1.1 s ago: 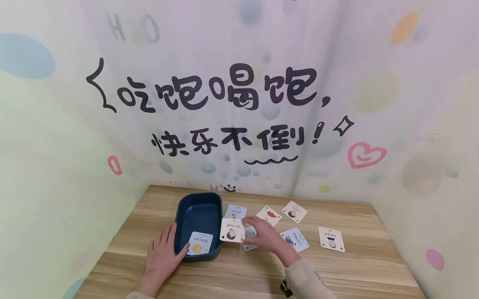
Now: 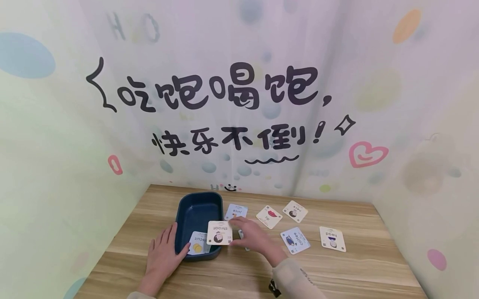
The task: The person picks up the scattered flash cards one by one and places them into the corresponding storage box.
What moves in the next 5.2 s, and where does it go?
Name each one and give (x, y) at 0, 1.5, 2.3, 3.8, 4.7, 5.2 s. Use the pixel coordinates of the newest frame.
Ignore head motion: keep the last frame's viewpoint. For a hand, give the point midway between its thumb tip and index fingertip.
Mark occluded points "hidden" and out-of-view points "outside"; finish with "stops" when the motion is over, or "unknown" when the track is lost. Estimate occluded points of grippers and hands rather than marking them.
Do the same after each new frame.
cream "throat" flash card: (219, 233) (209, 235) (202, 242) stops
right hand: (229, 232) (218, 235) (218, 234) (250, 232) (275, 231) (286, 232)

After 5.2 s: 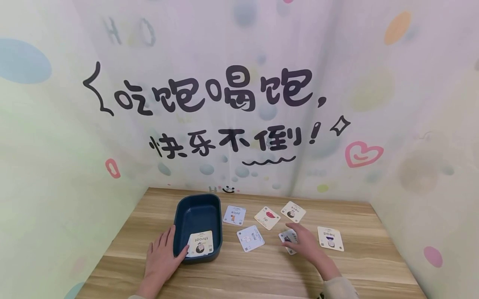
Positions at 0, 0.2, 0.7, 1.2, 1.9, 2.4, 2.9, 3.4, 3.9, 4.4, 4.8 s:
cream "head" flash card: (330, 238) (330, 238) (330, 238) (330, 238) (330, 238) (330, 239) (326, 242) (326, 242) (324, 239) (318, 236) (314, 235)
right hand: (284, 233) (288, 234) (299, 235) (313, 235) (327, 236) (330, 240) (328, 241) (329, 245) (327, 243) (322, 240) (317, 238)

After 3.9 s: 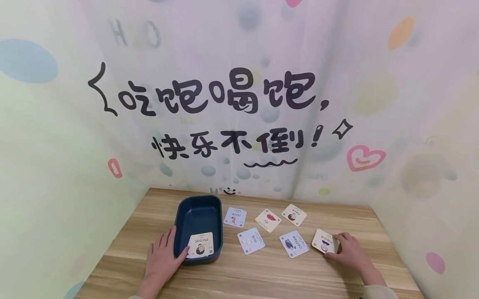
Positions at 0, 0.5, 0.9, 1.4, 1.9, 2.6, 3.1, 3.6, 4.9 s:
cream "head" flash card: (325, 243) (319, 239) (315, 238) (310, 238) (305, 239) (298, 241) (292, 241) (287, 241) (272, 239)
right hand: (328, 246) (323, 243) (318, 241) (314, 240) (309, 240) (301, 242) (297, 241) (291, 242) (276, 240)

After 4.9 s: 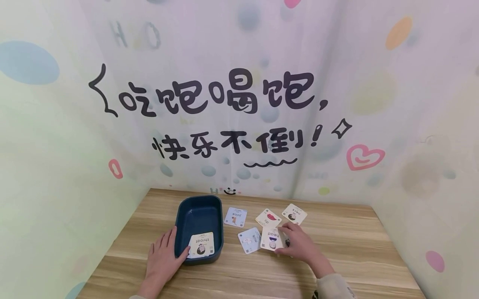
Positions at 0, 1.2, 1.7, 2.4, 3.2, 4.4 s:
cream "head" flash card: (272, 238) (246, 235) (233, 237) (217, 241) (211, 244) (205, 246)
right hand: (276, 239) (249, 235) (236, 237) (221, 239) (213, 241) (229, 240)

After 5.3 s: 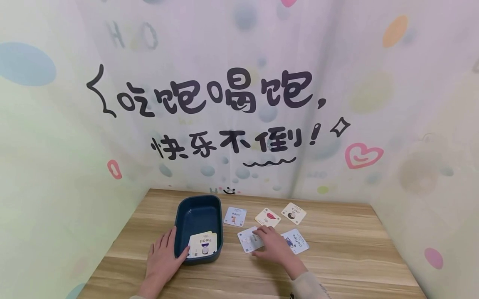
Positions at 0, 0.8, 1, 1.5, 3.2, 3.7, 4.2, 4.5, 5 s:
right hand: (252, 241) (280, 240) (287, 239) (296, 239) (296, 243) (295, 243) (295, 243) (294, 241) (291, 240)

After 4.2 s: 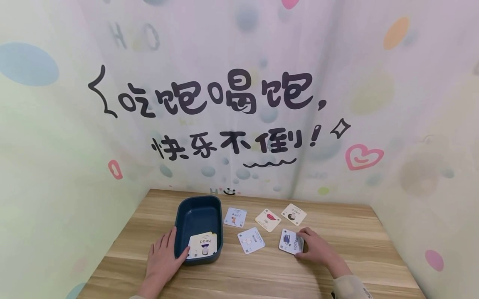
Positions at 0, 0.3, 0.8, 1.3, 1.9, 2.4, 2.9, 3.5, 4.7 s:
light blue "coffee" flash card: (291, 243) (290, 241) (287, 239) (281, 237) (272, 236) (266, 235) (261, 234) (254, 233) (226, 234)
right hand: (295, 244) (294, 242) (291, 241) (285, 238) (276, 237) (271, 236) (266, 236) (258, 234) (231, 235)

